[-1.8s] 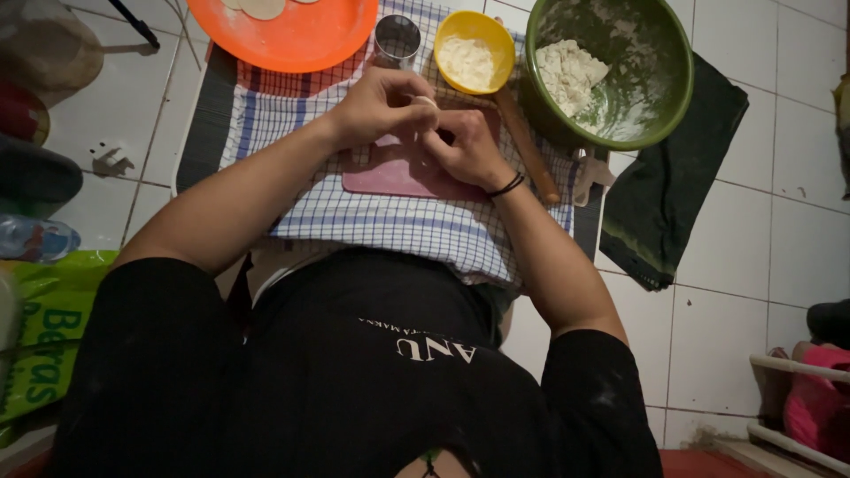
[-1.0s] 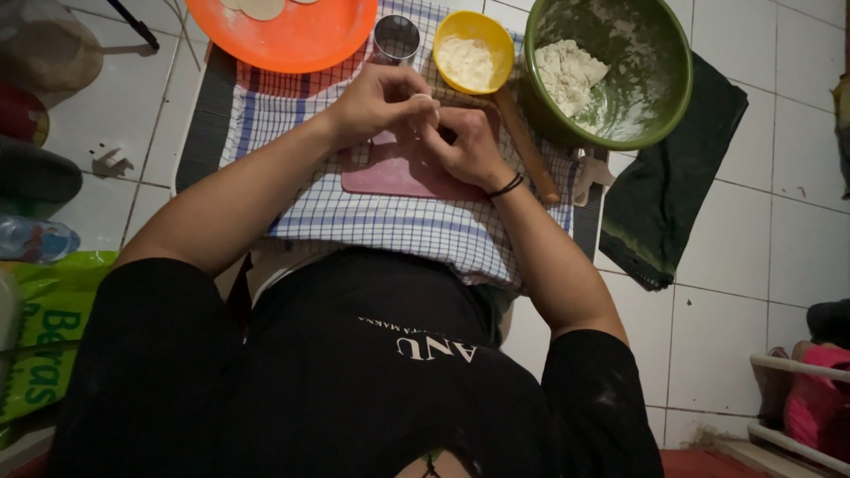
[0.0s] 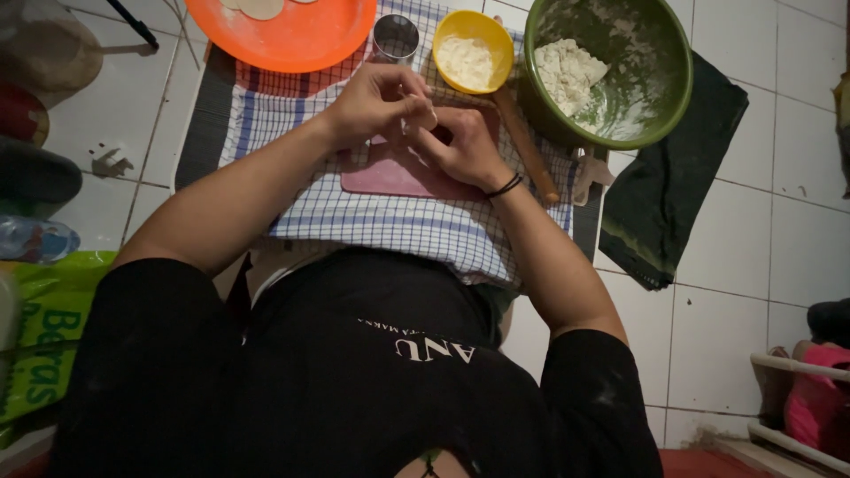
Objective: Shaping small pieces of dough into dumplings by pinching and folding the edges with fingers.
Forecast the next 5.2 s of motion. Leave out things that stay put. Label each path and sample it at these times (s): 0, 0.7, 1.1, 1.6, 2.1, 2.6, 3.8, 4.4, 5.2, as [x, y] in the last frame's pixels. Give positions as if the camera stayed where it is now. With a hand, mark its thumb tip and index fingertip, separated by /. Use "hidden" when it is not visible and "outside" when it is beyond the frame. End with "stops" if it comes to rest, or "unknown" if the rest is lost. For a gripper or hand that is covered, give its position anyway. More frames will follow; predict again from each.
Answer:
small white dough disc: [425, 114] [421, 107] [419, 111] [421, 107] [421, 99] [425, 92] [426, 104] [433, 100] [427, 103]
left hand: [425, 107]/[419, 108] [427, 108]/[418, 105] [427, 117]/[426, 107] [427, 111]/[427, 106] [430, 109]/[426, 108] [426, 97]/[427, 98] [428, 104]/[436, 96] [423, 95]/[429, 92] [426, 106]/[427, 101]
right hand: [414, 133]/[414, 136] [419, 130]/[413, 131] [422, 134]/[417, 132] [420, 128]/[417, 130] [422, 128]/[417, 127] [426, 117]/[422, 123] [421, 120]/[420, 130] [425, 114]/[420, 120] [421, 126]/[419, 131]

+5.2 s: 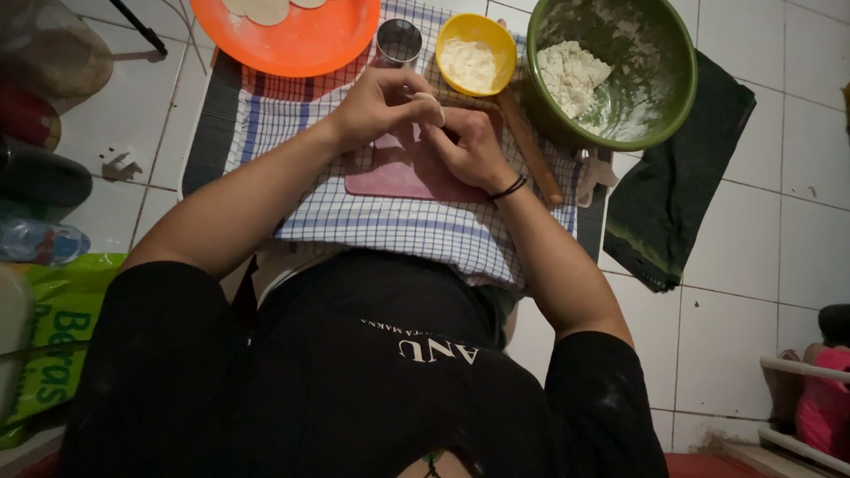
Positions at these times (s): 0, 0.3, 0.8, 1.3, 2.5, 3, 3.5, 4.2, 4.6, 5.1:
left hand: [431, 110]/[432, 106] [429, 113]/[423, 111] [433, 107]/[430, 107] [432, 110]/[436, 102] [431, 101]/[434, 104] [429, 112]/[423, 114] [433, 114]/[426, 119] [430, 120]/[420, 118] [433, 111]/[438, 104] [433, 113]/[433, 112]

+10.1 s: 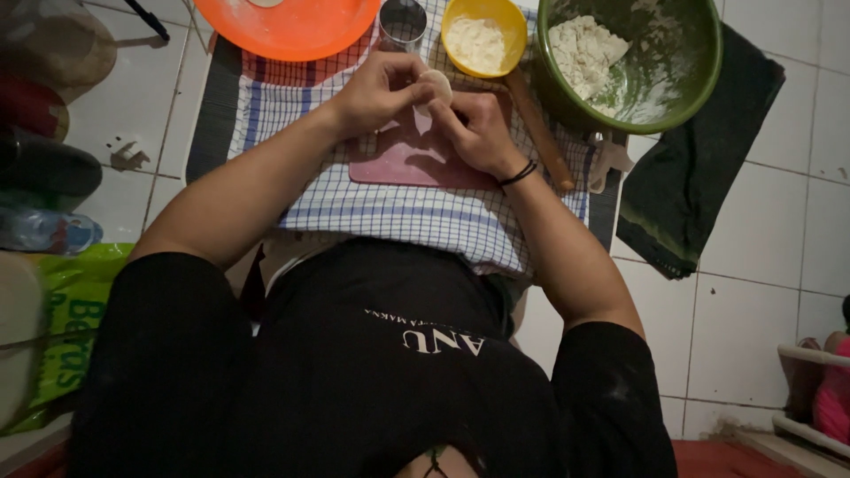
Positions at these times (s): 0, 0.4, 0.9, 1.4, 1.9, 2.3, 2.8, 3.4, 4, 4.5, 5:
left hand: [435, 94]/[427, 95] [434, 90]/[440, 91] [435, 90]/[443, 87] [434, 79]/[435, 85] [434, 94]/[437, 93] [436, 96]/[439, 96] [436, 96]/[437, 93] [435, 85]/[430, 91] [433, 91]/[425, 95] [439, 92]/[436, 111] [435, 96]/[427, 120]
right hand: [434, 107]/[438, 126] [436, 106]/[435, 128] [441, 99]/[440, 126] [435, 103]/[435, 130] [424, 118]/[420, 126] [424, 116]/[418, 123] [430, 118]/[432, 127] [434, 104]/[435, 116] [430, 111]/[424, 117] [436, 107]/[440, 127] [444, 100]/[443, 123]

